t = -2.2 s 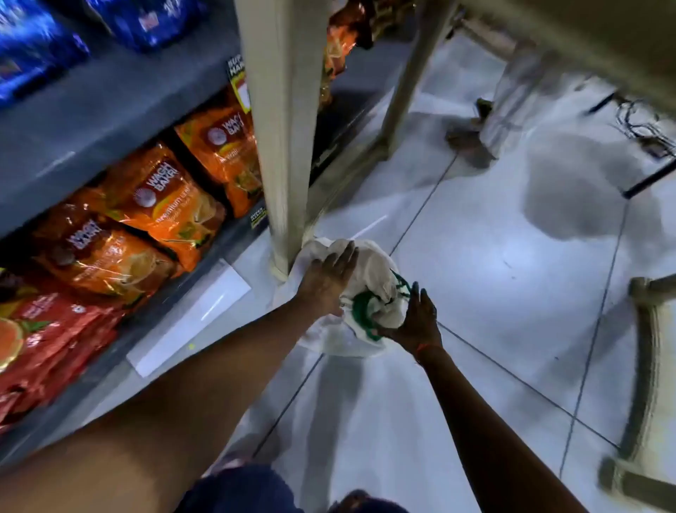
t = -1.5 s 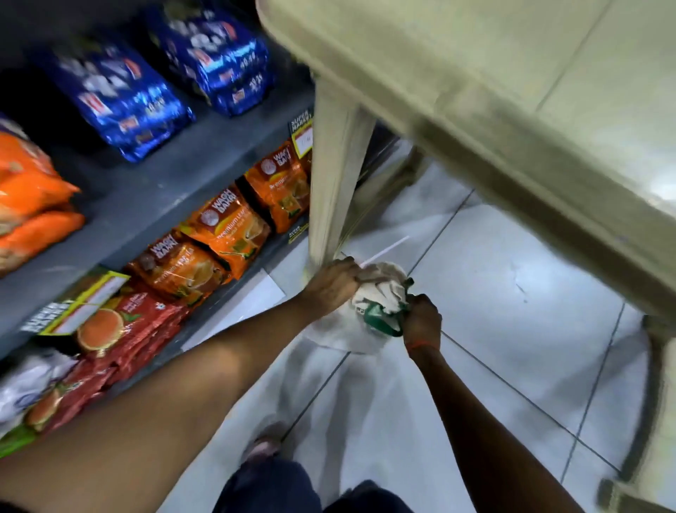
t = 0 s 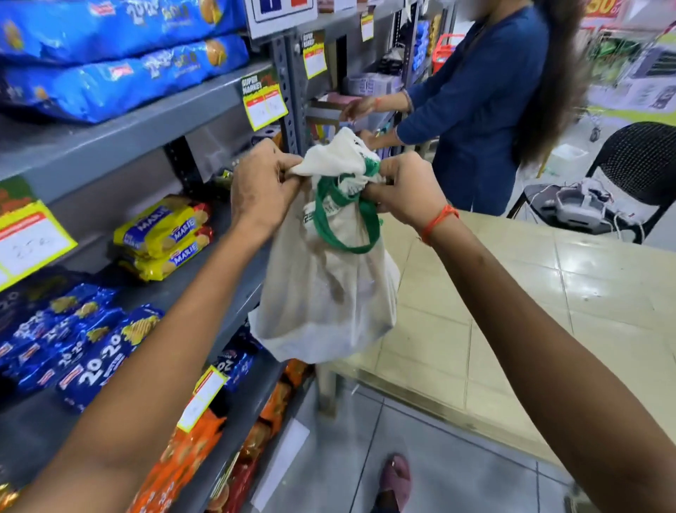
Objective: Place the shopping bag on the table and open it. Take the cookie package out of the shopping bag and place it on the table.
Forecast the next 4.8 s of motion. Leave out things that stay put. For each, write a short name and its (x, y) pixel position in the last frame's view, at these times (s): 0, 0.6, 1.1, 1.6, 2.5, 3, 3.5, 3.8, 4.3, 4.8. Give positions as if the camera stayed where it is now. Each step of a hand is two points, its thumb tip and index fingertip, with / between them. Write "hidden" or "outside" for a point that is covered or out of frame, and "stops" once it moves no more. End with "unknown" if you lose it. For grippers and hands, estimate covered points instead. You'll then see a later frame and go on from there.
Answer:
white cloth bag with green handles: (327, 259) (370, 236) (376, 258) (371, 258) (370, 259) (371, 261) (368, 259) (370, 259) (368, 265) (370, 275)
left hand: (302, 171)/(306, 162) (357, 191)/(355, 193) (373, 248)/(370, 221) (388, 239)/(390, 239) (353, 232)/(353, 230) (365, 232)/(364, 230) (371, 249)/(367, 249) (334, 256)/(337, 244) (323, 273)/(341, 236) (367, 281)/(377, 250)
right hand: (362, 189)/(372, 196) (400, 205)/(398, 205) (403, 244)/(408, 237) (394, 261)/(397, 260) (413, 270)/(412, 262) (403, 272)/(403, 263) (384, 261)/(389, 270) (383, 278)/(392, 287) (379, 292)/(395, 257) (382, 276)/(398, 240)

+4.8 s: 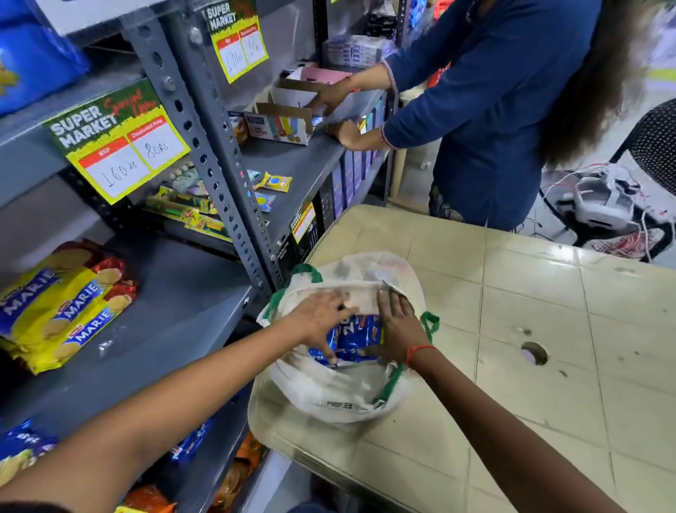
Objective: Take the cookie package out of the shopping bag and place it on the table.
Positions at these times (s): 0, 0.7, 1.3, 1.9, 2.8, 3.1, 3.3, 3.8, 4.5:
white cloth bag with green handles: (346, 333) (341, 326) (343, 325) (337, 327) (333, 318) stops
blue 20-20 cookie package: (325, 345) (325, 345) (325, 345) (325, 345) (422, 332) (475, 331) (468, 330) stops
blue 20-20 cookie package: (359, 337) (359, 337) (359, 337) (359, 337) (359, 337) (359, 337) (359, 337) (359, 317) (391, 356)
left hand: (338, 358)/(355, 306) (322, 299)/(314, 264) (340, 327)/(328, 278) (287, 359)/(290, 284) (410, 323)/(387, 304) (460, 354)/(457, 333) (451, 355)/(452, 332) (339, 325)/(335, 306) (394, 345)/(389, 342)
right hand: (360, 346)/(382, 289) (373, 283)/(384, 263) (359, 299)/(369, 270) (338, 319)/(353, 296) (446, 347)/(444, 338) (489, 349)/(484, 338) (483, 348)/(481, 343) (370, 329)/(374, 333) (410, 371)/(410, 365)

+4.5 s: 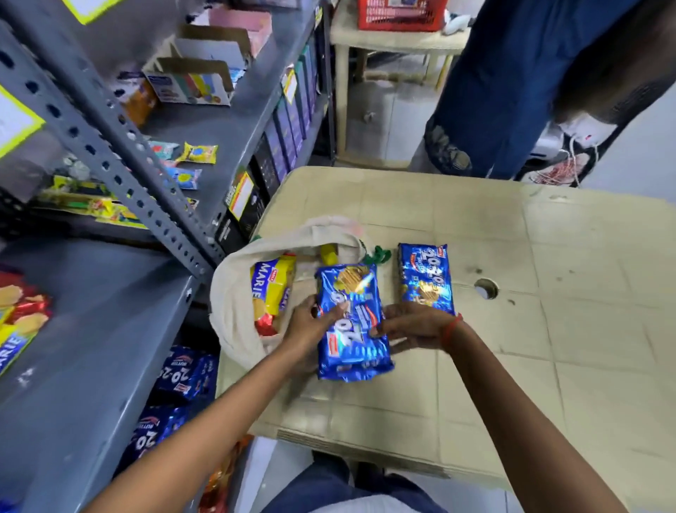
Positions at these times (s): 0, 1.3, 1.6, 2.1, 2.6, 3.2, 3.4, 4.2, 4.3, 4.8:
white cloth bag with green handles: (283, 291) (283, 291) (295, 306) (300, 294) stops
blue 20-20 cookie package: (352, 322) (428, 382) stops
yellow Marie biscuit package: (270, 293) (259, 302) (278, 286) (332, 310) (510, 374) stops
yellow Marie biscuit package: (328, 254) (328, 254) (328, 254) (328, 254) (328, 254) (328, 254) (328, 254) (346, 279) (347, 277) (354, 297)
left hand: (353, 310)/(348, 308) (257, 309)/(237, 321) (258, 270)/(260, 285) (336, 291)/(335, 298) (499, 376)/(492, 358) (379, 304)/(381, 295) (318, 293)/(319, 282) (347, 266)/(339, 277) (345, 256)/(341, 269) (338, 281)/(346, 315)
right hand: (372, 332)/(372, 326) (254, 298)/(271, 306) (285, 272)/(288, 282) (346, 309)/(344, 317) (496, 336)/(509, 358) (393, 291)/(397, 288) (328, 293)/(329, 291) (350, 275)/(367, 272) (350, 271)/(360, 274) (360, 286)/(364, 299)

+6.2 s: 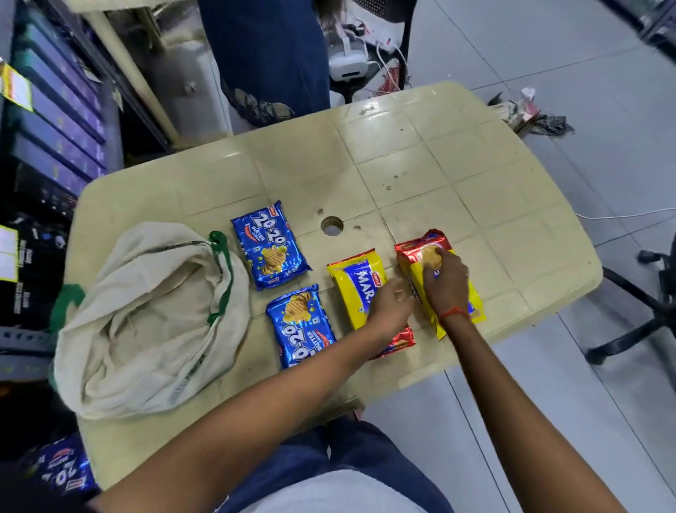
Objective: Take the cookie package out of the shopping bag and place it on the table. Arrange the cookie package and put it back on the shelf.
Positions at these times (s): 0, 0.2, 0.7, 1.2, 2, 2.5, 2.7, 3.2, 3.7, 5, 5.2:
blue 20-20 cookie package: (269, 245) (269, 245) (269, 245) (269, 245) (269, 245) (269, 245) (269, 245) (269, 245) (289, 277) outside outside
blue 20-20 cookie package: (302, 330) (308, 341) (290, 309) (255, 238) (269, 240) (269, 240) (269, 240) (267, 239) (263, 241) outside outside
yellow Marie biscuit package: (439, 280) (440, 283) (440, 283) (440, 283) (441, 281) (374, 297) (372, 298) stops
left hand: (401, 302)/(395, 283) (313, 321)/(291, 300) (275, 312)/(275, 294) (250, 252)/(246, 241) (434, 284)/(425, 270) (363, 307)/(347, 291) (359, 309)/(344, 293) (268, 256)/(246, 259) (260, 256)/(272, 270) outside unknown
right hand: (417, 270)/(424, 259) (328, 310)/(332, 295) (300, 294)/(308, 278) (272, 238)/(281, 211) (427, 268)/(438, 272) (366, 293)/(379, 280) (365, 294)/(379, 281) (317, 242)/(328, 223) (234, 218)/(256, 210) outside outside

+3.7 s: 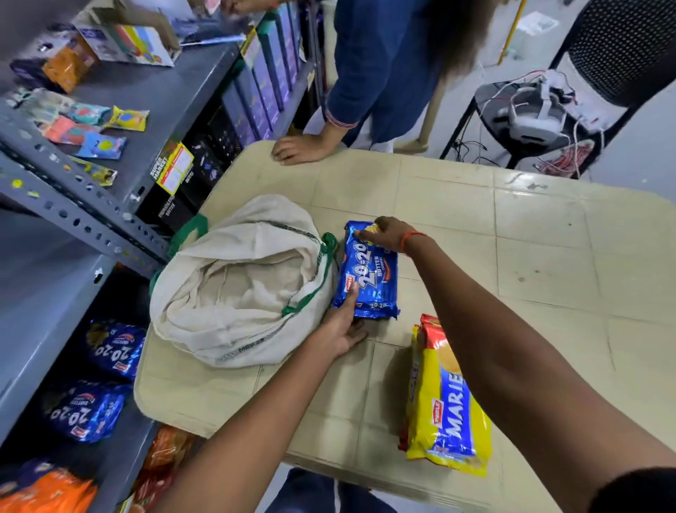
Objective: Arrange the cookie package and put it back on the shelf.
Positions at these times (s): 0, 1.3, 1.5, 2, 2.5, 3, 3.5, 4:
blue 20-20 cookie package: (372, 312) outside outside outside stops
blue 20-20 cookie package: (369, 267) outside outside outside outside stops
yellow Marie biscuit package: (407, 439) (407, 439) (407, 439) (407, 439) (407, 439) (407, 439) (434, 452) (292, 377)
yellow Marie biscuit package: (449, 400) (449, 400) (449, 400) (449, 400) (449, 400) (449, 400) (452, 403) (249, 355)
left hand: (360, 281)/(362, 298) outside outside outside outside (376, 423)/(385, 443) (440, 459)/(426, 428) (205, 373)/(238, 369)
right hand: (356, 233)/(376, 233) outside outside outside outside (362, 320)/(399, 321) (417, 333)/(444, 341) (241, 314)/(290, 303)

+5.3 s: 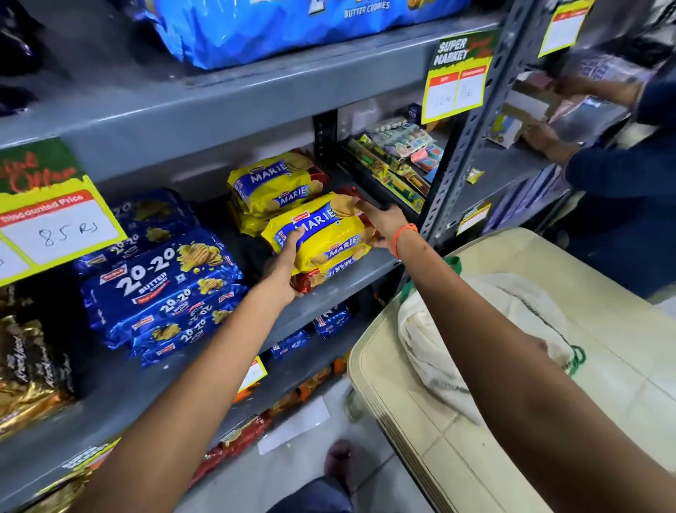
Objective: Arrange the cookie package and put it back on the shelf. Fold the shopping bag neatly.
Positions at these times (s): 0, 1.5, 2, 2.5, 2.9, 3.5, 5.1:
white cloth bag with green handles: (491, 338) (499, 338) (502, 373) (524, 386) (546, 403) (534, 412) outside
left hand: (305, 225)/(306, 248) (468, 316)/(479, 300) (505, 347)/(487, 333) (517, 328)/(511, 321) (454, 303)/(453, 287) (463, 324)/(451, 323) (569, 74)/(612, 57)
right hand: (354, 197)/(374, 212) (498, 379)/(494, 380) (541, 418)/(540, 421) (590, 414)/(593, 425) outside (644, 502)/(641, 499) outside

